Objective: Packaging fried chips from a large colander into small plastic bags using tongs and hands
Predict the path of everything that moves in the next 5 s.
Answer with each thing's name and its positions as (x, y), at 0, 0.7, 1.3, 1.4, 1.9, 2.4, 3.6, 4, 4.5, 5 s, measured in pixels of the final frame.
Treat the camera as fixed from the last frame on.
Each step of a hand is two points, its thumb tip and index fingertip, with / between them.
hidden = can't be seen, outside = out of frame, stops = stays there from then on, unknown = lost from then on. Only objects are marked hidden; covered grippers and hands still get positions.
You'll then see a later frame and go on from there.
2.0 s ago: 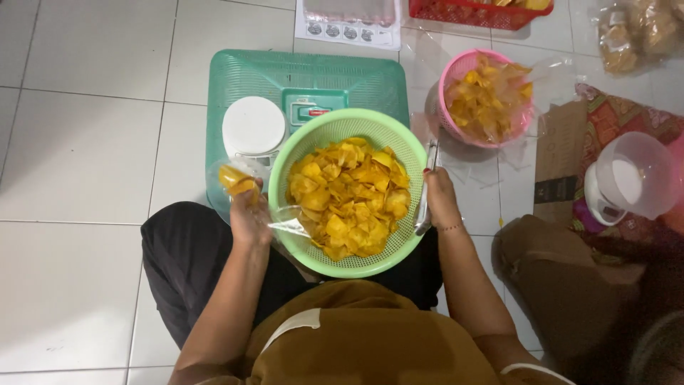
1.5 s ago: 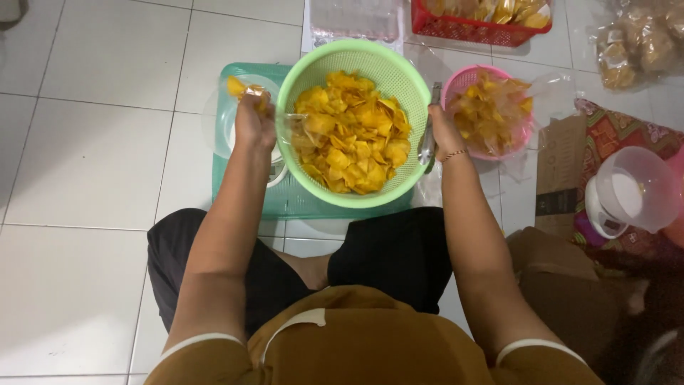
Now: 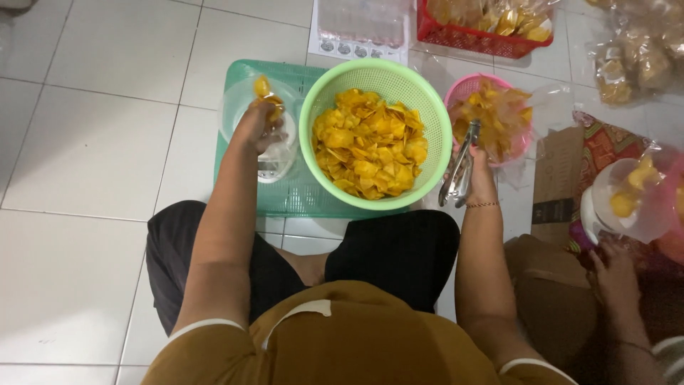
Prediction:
metal tongs: (461, 166) (463, 163) (451, 135) (420, 145) (396, 156) (416, 148) (466, 206) (441, 222) (412, 227) (437, 163)
small clear bag of chips: (268, 104) (202, 149) (194, 126) (223, 121) (295, 101) (282, 123) (302, 131) (305, 134) (318, 143) (303, 140)
left hand: (271, 103)/(271, 99) (194, 141)/(198, 137) (185, 124)/(187, 110) (215, 121)/(221, 106) (270, 86)/(283, 76) (264, 106)/(274, 100) (277, 112)/(293, 114) (281, 115)/(295, 115) (294, 122)/(312, 121) (278, 123)/(297, 119)
right hand: (473, 143)/(458, 148) (477, 143)/(461, 148) (454, 138)/(463, 119) (420, 149)/(433, 126) (387, 165)/(412, 131) (401, 159)/(419, 134) (437, 209)/(462, 193) (404, 241)/(433, 203) (384, 226)/(394, 218) (413, 176)/(442, 150)

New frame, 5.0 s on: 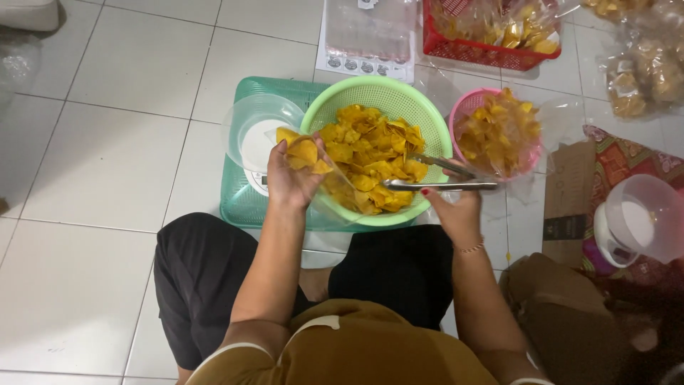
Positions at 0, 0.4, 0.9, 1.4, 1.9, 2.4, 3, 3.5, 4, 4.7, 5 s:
metal tongs: (440, 178) (410, 186) (445, 172) (439, 174) (442, 181) (489, 186) (414, 225) (473, 194) (435, 169) (453, 169) (430, 168)
small clear bag of chips: (308, 157) (310, 157) (310, 156) (310, 156) (309, 157) (304, 155) (329, 164) (297, 159) (307, 161) stops
left hand: (283, 141)/(302, 137) (289, 142)/(306, 137) (291, 143)/(308, 136) (290, 141)/(308, 134) (289, 143)/(307, 136) (282, 141)/(300, 136) (301, 141)/(320, 136) (269, 142)/(290, 131) (277, 144)/(300, 134) stops
right hand: (417, 190)/(445, 164) (393, 196)/(414, 171) (427, 173)/(440, 162) (421, 184)/(433, 164) (425, 189)/(427, 178) (474, 187)/(485, 173) (389, 225)/(407, 217) (443, 192)/(470, 179) (421, 173)/(437, 161) (435, 171)/(451, 160) (412, 175)/(428, 159)

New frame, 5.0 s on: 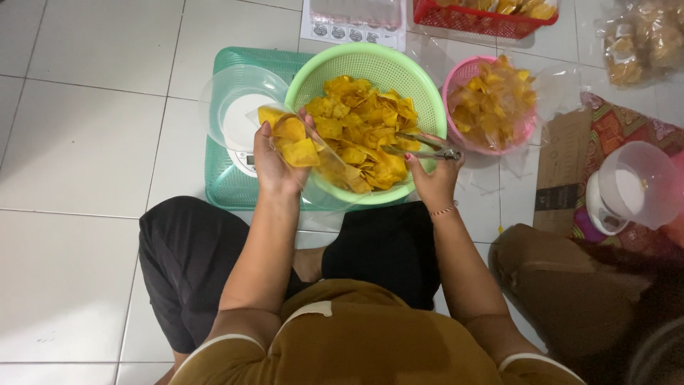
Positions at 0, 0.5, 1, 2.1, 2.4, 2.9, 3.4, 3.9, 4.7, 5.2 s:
metal tongs: (423, 148) (499, 174) (413, 210) (462, 153) (483, 202) (376, 204) (382, 191) (455, 153) (407, 75) (450, 134)
small clear bag of chips: (296, 142) (297, 142) (309, 145) (290, 143) (294, 140) (314, 143) (319, 143) (257, 132) (271, 136) (281, 135)
left hand: (267, 122)/(291, 112) (268, 124)/(292, 114) (282, 124)/(307, 115) (260, 124)/(286, 113) (262, 125)/(289, 112) (285, 124)/(311, 113) (291, 126)/(317, 114) (228, 119)/(248, 101) (243, 123)/(269, 102) (254, 121)/(276, 107)
right hand: (405, 155)/(421, 137) (481, 180)/(494, 160) (392, 220)/(415, 203) (440, 154)/(450, 142) (450, 209)/(473, 189) (364, 199)/(367, 196) (359, 198)/(372, 179) (428, 161)/(451, 138) (391, 85)/(397, 69) (430, 139)/(445, 124)

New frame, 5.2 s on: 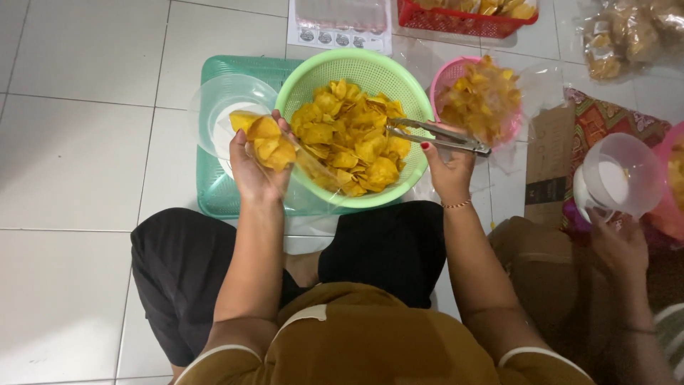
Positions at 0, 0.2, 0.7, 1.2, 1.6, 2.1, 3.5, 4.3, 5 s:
metal tongs: (438, 136) (437, 138) (435, 131) (431, 136) (404, 153) (439, 134) (421, 171) (407, 175) (396, 172)
small clear bag of chips: (270, 143) (269, 142) (264, 143) (264, 143) (267, 144) (264, 145) (258, 147) (266, 148) (297, 153)
left hand: (243, 131)/(264, 115) (240, 131)/(262, 115) (234, 130)/(255, 115) (235, 129)/(255, 115) (238, 132)/(260, 118) (236, 133)/(257, 119) (213, 156)/(220, 127) (221, 153)/(232, 122) (253, 146)/(280, 115)
right hand: (419, 141)/(433, 126) (418, 145)/(435, 129) (422, 138)/(434, 125) (420, 146)/(425, 136) (394, 145)/(396, 139) (436, 135)/(449, 128) (430, 171)/(429, 174) (415, 175)/(419, 178) (403, 169)/(407, 171)

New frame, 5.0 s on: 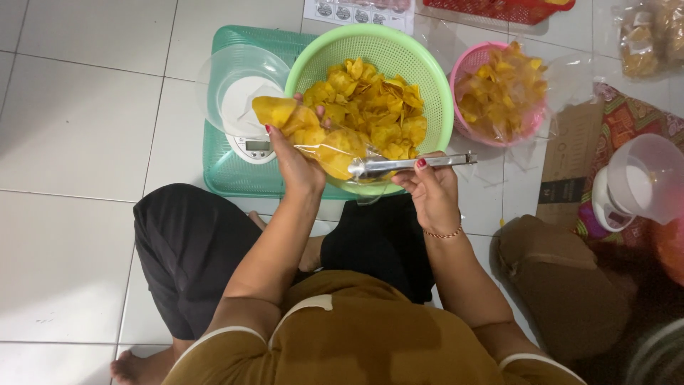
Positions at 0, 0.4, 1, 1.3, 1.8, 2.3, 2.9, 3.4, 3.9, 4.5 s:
metal tongs: (413, 165) (407, 159) (438, 166) (433, 168) (433, 161) (325, 174) (350, 94) (644, 126) (674, 161) (585, 63)
small clear bag of chips: (312, 137) (322, 130) (261, 98) (256, 102) (252, 103) (252, 103) (274, 78) (537, 66) (585, 107) (518, 57)
left hand: (267, 126)/(296, 96) (299, 120)/(292, 103) (261, 89)/(246, 82) (255, 88)/(244, 87) (232, 86)/(200, 63) (192, 162)/(174, 146) (190, 161)/(173, 143) (236, 154)/(231, 140) (267, 148)/(266, 136) (276, 145)/(280, 134)
right hand: (419, 163)/(423, 165) (414, 159)/(417, 160) (448, 167)/(448, 167) (446, 167)/(444, 170) (443, 167)/(437, 156) (315, 196)/(325, 152) (335, 96)/(353, 92) (623, 125)/(646, 116) (656, 148)/outside (570, 62)/(585, 58)

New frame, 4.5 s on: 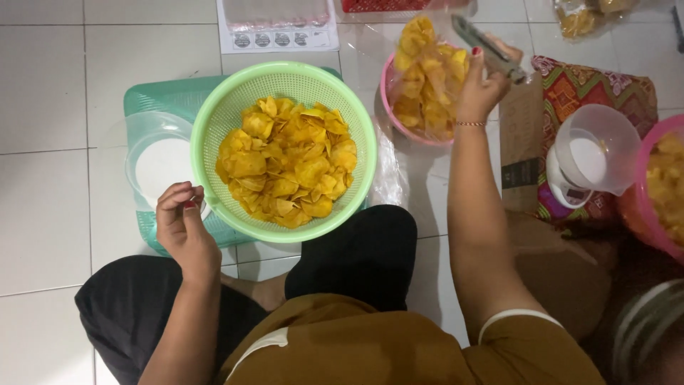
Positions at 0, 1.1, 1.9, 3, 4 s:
metal tongs: (489, 49) (458, 83) (405, 169) (407, 169) (398, 231)
small clear bag of chips: (427, 53) (441, 59) hidden hidden hidden
left hand: (192, 203)/(190, 193) (178, 206)/(178, 199) (223, 213)/(232, 213) (307, 262)/(316, 266) (398, 232)/(377, 199)
right hand: (475, 51)/(488, 45) (453, 81)/(458, 83) (400, 182)/(411, 178) (407, 180)/(409, 175) (393, 246)/(394, 195)

